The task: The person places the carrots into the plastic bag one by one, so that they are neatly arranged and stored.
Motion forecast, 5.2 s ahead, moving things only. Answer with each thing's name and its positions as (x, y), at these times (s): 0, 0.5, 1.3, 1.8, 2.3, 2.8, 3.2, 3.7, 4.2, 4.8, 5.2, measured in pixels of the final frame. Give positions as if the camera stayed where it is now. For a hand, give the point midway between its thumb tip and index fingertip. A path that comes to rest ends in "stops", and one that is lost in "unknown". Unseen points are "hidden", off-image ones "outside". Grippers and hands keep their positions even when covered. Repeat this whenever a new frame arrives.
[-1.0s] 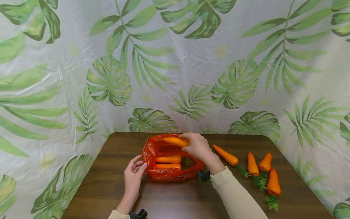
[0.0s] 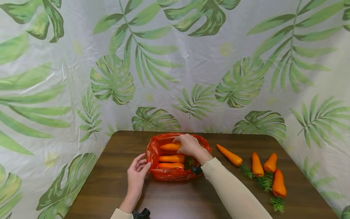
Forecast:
right hand: (177, 147) (176, 149) (175, 151) (175, 148) (176, 146) (182, 141) (193, 139) (208, 140) (221, 143) (229, 149) (235, 153)

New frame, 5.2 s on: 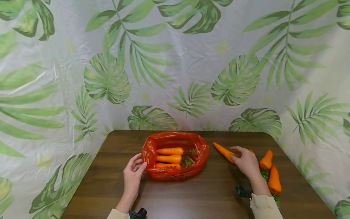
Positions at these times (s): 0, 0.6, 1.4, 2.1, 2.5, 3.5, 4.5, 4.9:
long orange carrot: (226, 153) (227, 153) (225, 154) (223, 152) (223, 149) (220, 146) (209, 143) (203, 142)
right hand: (231, 151) (232, 155) (231, 156) (231, 153) (231, 149) (229, 145) (220, 142) (215, 141)

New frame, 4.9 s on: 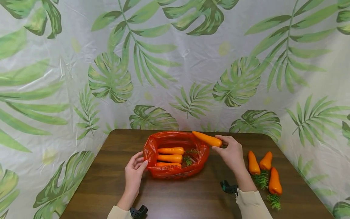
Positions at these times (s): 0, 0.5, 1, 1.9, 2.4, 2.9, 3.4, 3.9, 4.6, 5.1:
long orange carrot: (208, 139) (198, 138) (187, 139) (176, 141) (175, 140) (172, 142) stops
right hand: (216, 141) (206, 140) (196, 140) (184, 140) (182, 139) (179, 140) (179, 140) (179, 140) (182, 138) (188, 137)

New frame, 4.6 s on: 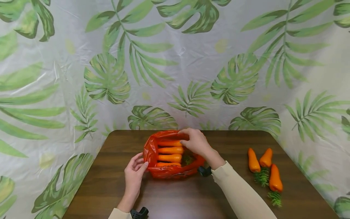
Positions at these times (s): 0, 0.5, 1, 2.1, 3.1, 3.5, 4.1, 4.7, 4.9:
right hand: (181, 138) (187, 137) (197, 136) (216, 141) (237, 148) (243, 150) (251, 152) (252, 158) (251, 159)

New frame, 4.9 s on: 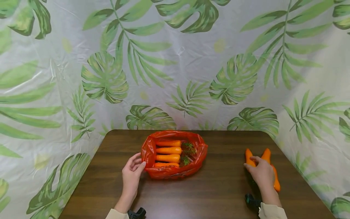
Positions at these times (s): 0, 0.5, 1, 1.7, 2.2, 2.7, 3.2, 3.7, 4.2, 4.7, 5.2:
short orange carrot: (250, 159) (248, 158) (246, 157) (247, 154) (243, 152) (236, 146) (228, 141) (216, 138) (204, 137) (192, 139) (182, 141)
right hand: (249, 160) (248, 161) (249, 159) (250, 154) (246, 152) (240, 148) (233, 143) (222, 140) (210, 140) (198, 141) (188, 141)

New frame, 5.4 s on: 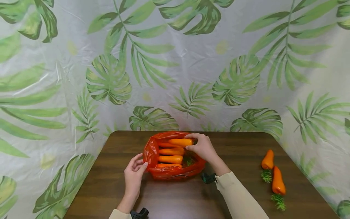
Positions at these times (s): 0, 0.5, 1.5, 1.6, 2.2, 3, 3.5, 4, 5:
short orange carrot: (181, 142) (177, 144) (172, 144) stops
right hand: (188, 142) (183, 143) (179, 143) (179, 143) (180, 142) (188, 140) (199, 138) (207, 139) (232, 147)

